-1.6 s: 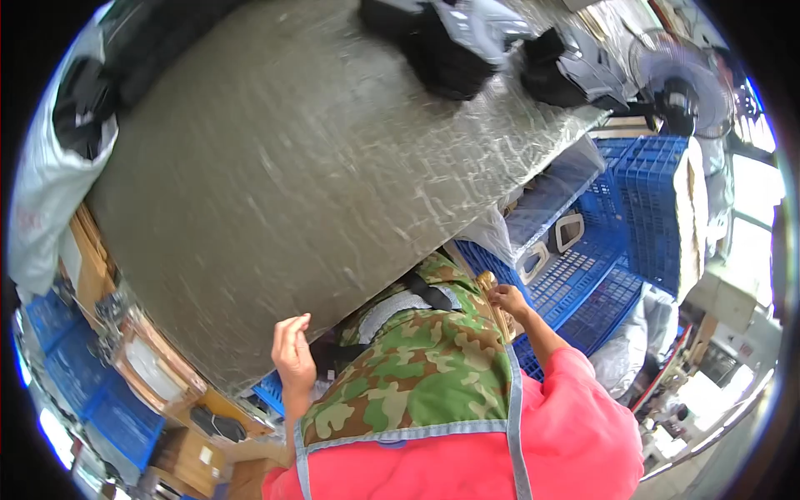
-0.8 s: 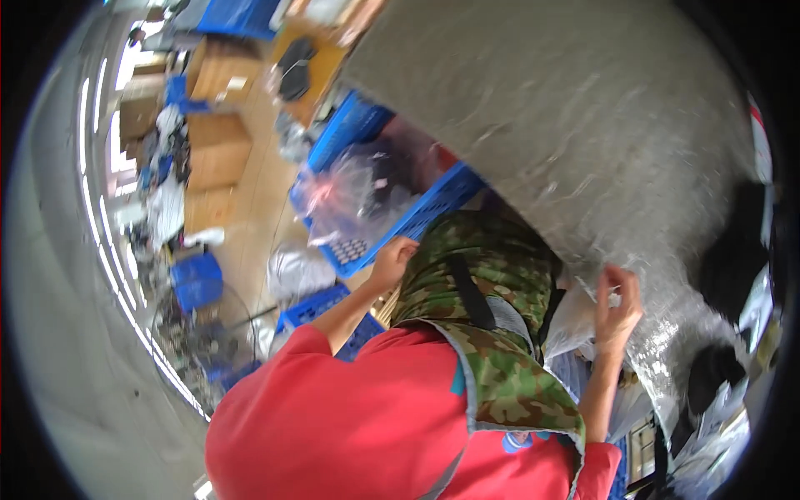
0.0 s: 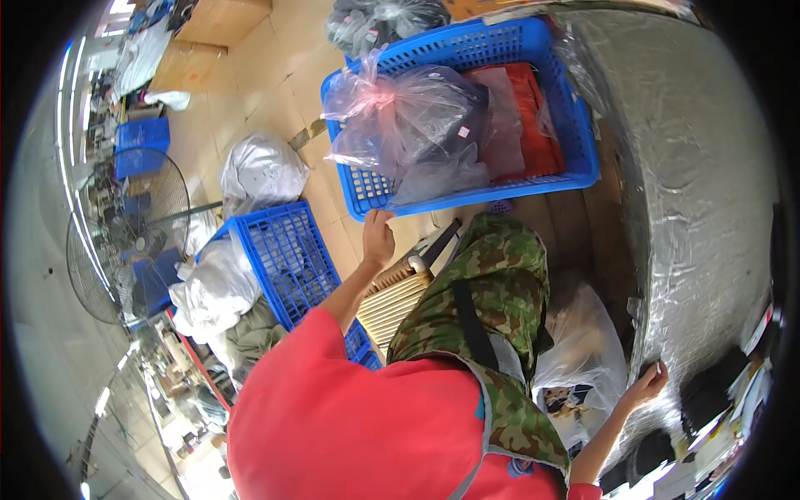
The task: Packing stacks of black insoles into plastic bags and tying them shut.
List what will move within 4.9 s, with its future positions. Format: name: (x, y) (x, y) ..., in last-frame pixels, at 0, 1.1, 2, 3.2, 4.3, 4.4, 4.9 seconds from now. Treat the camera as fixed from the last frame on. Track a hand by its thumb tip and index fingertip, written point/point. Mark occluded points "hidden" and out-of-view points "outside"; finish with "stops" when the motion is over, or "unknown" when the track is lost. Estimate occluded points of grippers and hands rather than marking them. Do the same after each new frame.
large clear plastic bag: (438, 181) (441, 173) (734, 283) (734, 305) (759, 340) hidden (755, 346)
banded stack of black insoles: (712, 394) (712, 394) (712, 394) (712, 394) (687, 393) (700, 371) (736, 301)
left hand: (383, 227)/(393, 217) (380, 198)/(383, 195) (727, 308)/(739, 319) (734, 314)/(733, 303) (742, 359)/(759, 362) unknown
right hand: (657, 365)/(662, 361) (639, 192)/(641, 179) (732, 362)/(733, 351) (716, 402)/(727, 395) (669, 416)/(683, 381) (675, 411)/(691, 372) (699, 376)/(712, 339)

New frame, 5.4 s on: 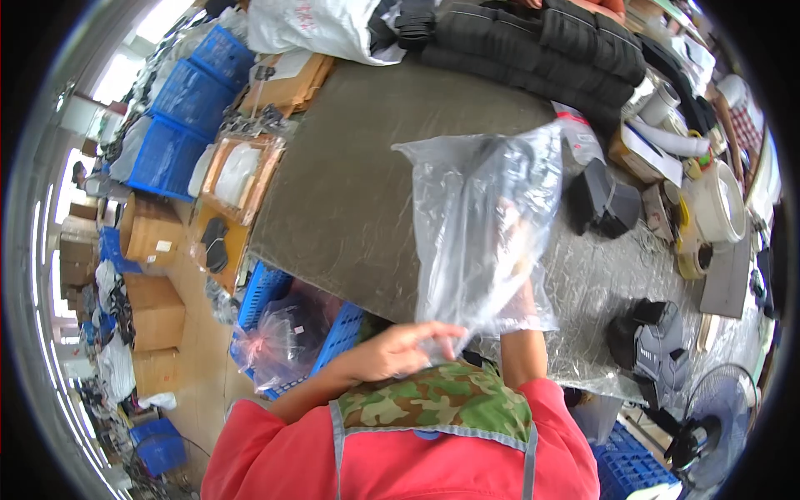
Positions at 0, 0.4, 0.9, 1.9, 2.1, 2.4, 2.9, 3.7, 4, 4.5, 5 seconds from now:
large clear plastic bag: (481, 225) (506, 223) (498, 209) (454, 225) (445, 236) (427, 225) (414, 208) (447, 250) (410, 258) (454, 263) (379, 268)
banded stack of black insoles: (481, 206) (515, 165) (515, 165) (515, 165) (515, 165) hidden hidden hidden hidden hidden hidden
banded stack of black insoles: (602, 200) (602, 200) (599, 202) (617, 286) (650, 355) (460, 337) (489, 279) (432, 243) (435, 229) (427, 245) (356, 262)
left hand: (421, 363)/(459, 331) (412, 259)/(428, 239) (414, 306)/(342, 215) (382, 241)/(381, 204) (388, 242)/(396, 210) (391, 270)/(411, 245) (371, 286)/(371, 275) (412, 354)/(414, 352) (427, 377)/(425, 370) (490, 412)/(488, 409) (410, 268)/(402, 250)
right hand: (454, 313)/(452, 279) (636, 244)/(622, 225) (607, 199)/(607, 194) (616, 293)/(623, 284) (647, 363)/(645, 346) (482, 335)/(472, 319) (547, 276)/(526, 259) (466, 242)/(471, 222) (472, 222)/(499, 187) (465, 191)/(475, 171) (487, 319)/(524, 250)

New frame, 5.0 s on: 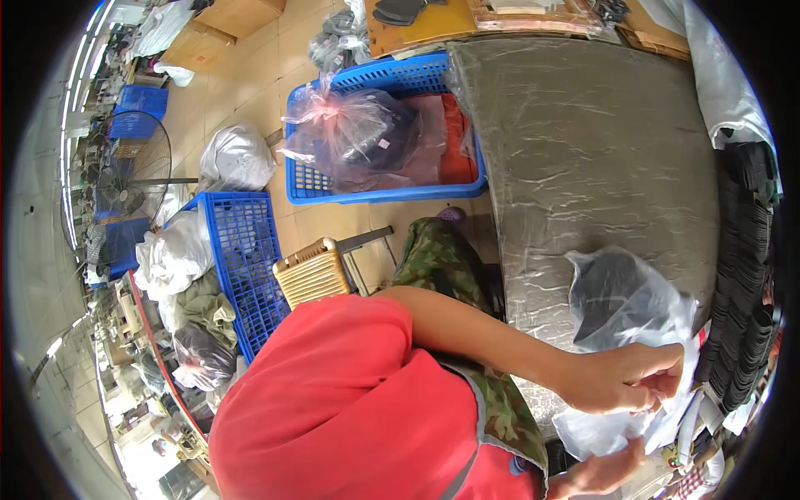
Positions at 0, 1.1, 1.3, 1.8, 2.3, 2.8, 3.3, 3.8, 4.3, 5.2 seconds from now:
tied pink bag of insoles: (352, 131) (339, 121) (367, 141) (277, 86) (277, 86) (277, 86) (277, 86) (277, 86) (277, 86) hidden
blue plastic crate: (385, 131) (385, 131) (385, 131) (340, 127) (364, 135) (372, 141) (389, 144) (365, 143) stops
translucent bag stuffed with plastic bags: hidden hidden hidden hidden hidden hidden (200, 222) (200, 222) (185, 224) (212, 247)
left hand: (646, 405)/(660, 393) (401, 136)/(401, 132) (452, 158)/(449, 153) (339, 206)/(343, 197) (335, 206)/(334, 204) (340, 206)/(339, 204) (352, 203)/(351, 198) (224, 231)/(219, 229) (187, 242)/(187, 243) (236, 265)/(239, 265)
right hand: (600, 445)/(643, 429) (405, 144)/(412, 126) (424, 164)/(435, 149) (419, 166)/(427, 156) (394, 215)/(394, 199) (399, 215)/(399, 198) (413, 216)/(419, 195) (324, 197)/(337, 193) (331, 189)/(336, 193) (206, 230)/(214, 231)

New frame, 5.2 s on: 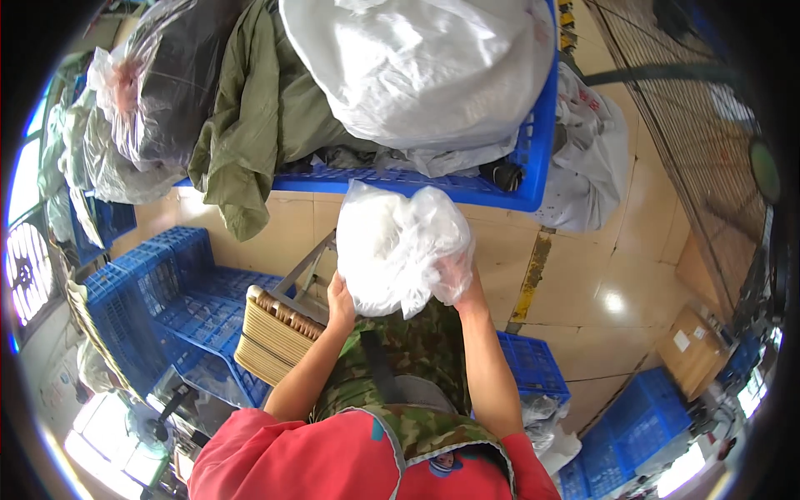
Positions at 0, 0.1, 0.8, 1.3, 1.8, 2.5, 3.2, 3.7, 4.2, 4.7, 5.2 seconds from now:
translucent bag stuffed with plastic bags: (400, 247) (403, 252) (412, 259) (406, 250) (437, 207) (347, 212) (374, 203) (396, 212) (387, 184) (436, 177) (414, 180)
crumpled wad of clear plastic: hidden hidden hidden hidden (543, 186) (516, 183) (458, 163) (458, 163) hidden hidden hidden
clear plastic bag with red label: hidden hidden hidden hidden hidden hidden hidden hidden (502, 197) (558, 183) (491, 182)
left hand: (349, 273)/(350, 263) (342, 282)/(343, 274) (363, 270)/(381, 255) (374, 251)/(380, 245) (367, 199)/(367, 193) (347, 213)/(346, 205) (338, 219)/(338, 211) (335, 227)/(348, 213) (353, 211)/(325, 202) (422, 174)/(418, 144) (427, 161)/(425, 142)
right hand: (444, 253)/(438, 238) (445, 259)/(447, 241) (435, 294)/(430, 257) (437, 246)/(430, 227) (523, 205)/(521, 190) (522, 202)/(515, 208) (387, 220)/(378, 208) (410, 216)/(408, 204) (487, 185)/(483, 182) (574, 177)/(565, 170) (525, 179)/(527, 164)

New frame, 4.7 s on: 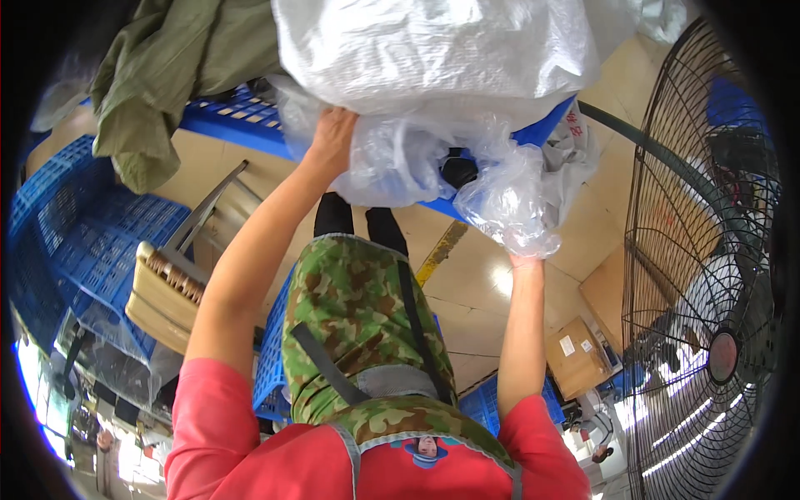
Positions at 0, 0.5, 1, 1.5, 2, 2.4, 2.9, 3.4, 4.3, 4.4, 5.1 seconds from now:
translucent bag stuffed with plastic bags: (375, 150) (345, 142) (356, 119) (356, 119) hidden hidden hidden hidden hidden hidden hidden
clear plastic bag with red label: (510, 200) (441, 181) (289, 169) (250, 246) (219, 350) (127, 417) (184, 468) (188, 440) (175, 465) (177, 459) (169, 457)
left hand: (358, 139)/(366, 102) (368, 122)/(373, 98) (270, 198)/(274, 197) (234, 276)/(252, 256) (249, 349)/(238, 332) (216, 430)/(212, 429) (195, 462)/(192, 462) (212, 464)/(204, 463) (189, 477)/(187, 478) (187, 475)/(181, 478) (170, 454)/(163, 457)
right hand: (531, 203)/(522, 188) (483, 195)/(489, 176) (503, 172)/(503, 165) (436, 124)/(440, 114) (230, 327)/(220, 298) (122, 421)/(121, 420) (181, 473)/(178, 471) (146, 411)/(147, 392) (183, 457)/(186, 458) (172, 440)/(170, 438) (156, 447)/(160, 445)

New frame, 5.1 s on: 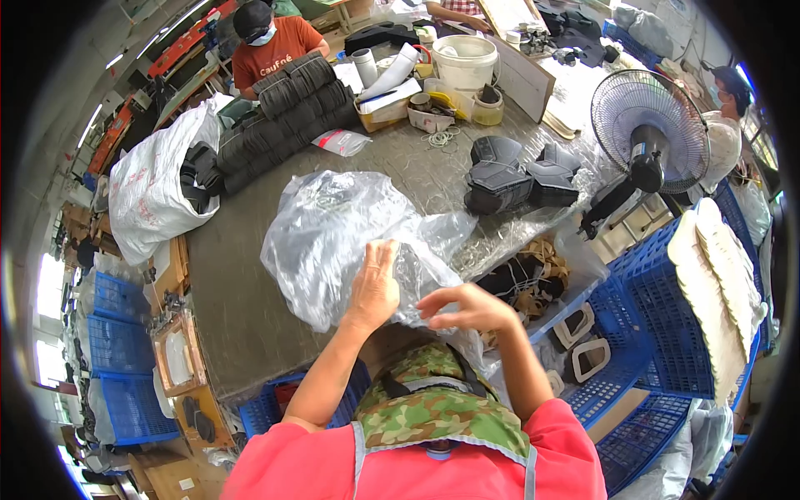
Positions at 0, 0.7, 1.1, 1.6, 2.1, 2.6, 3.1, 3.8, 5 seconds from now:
banded stack of black and grey insoles: (496, 175) (483, 181) (450, 193) (441, 197) (457, 195) (510, 226) (426, 279) (424, 271) (428, 265)
clear plastic bag with red label: (381, 256) (353, 209) (362, 211) (384, 225) (370, 225) (395, 211) (380, 201) (414, 203) (416, 225)
left hand: (386, 277)/(397, 243) (341, 219)/(346, 191) (337, 245)/(349, 225) (361, 263)/(365, 239) (341, 258)/(343, 233) (379, 244)/(386, 203) (373, 261)/(389, 211) (395, 272)/(402, 256) (380, 302)/(381, 299)
right hand: (435, 326)/(423, 308) (478, 181)/(500, 174) (455, 208)/(479, 154) (444, 230)/(456, 161) (469, 207)/(485, 155) (544, 240)/(517, 223) (456, 287)/(431, 263) (448, 283)/(438, 270) (451, 278)/(443, 268)

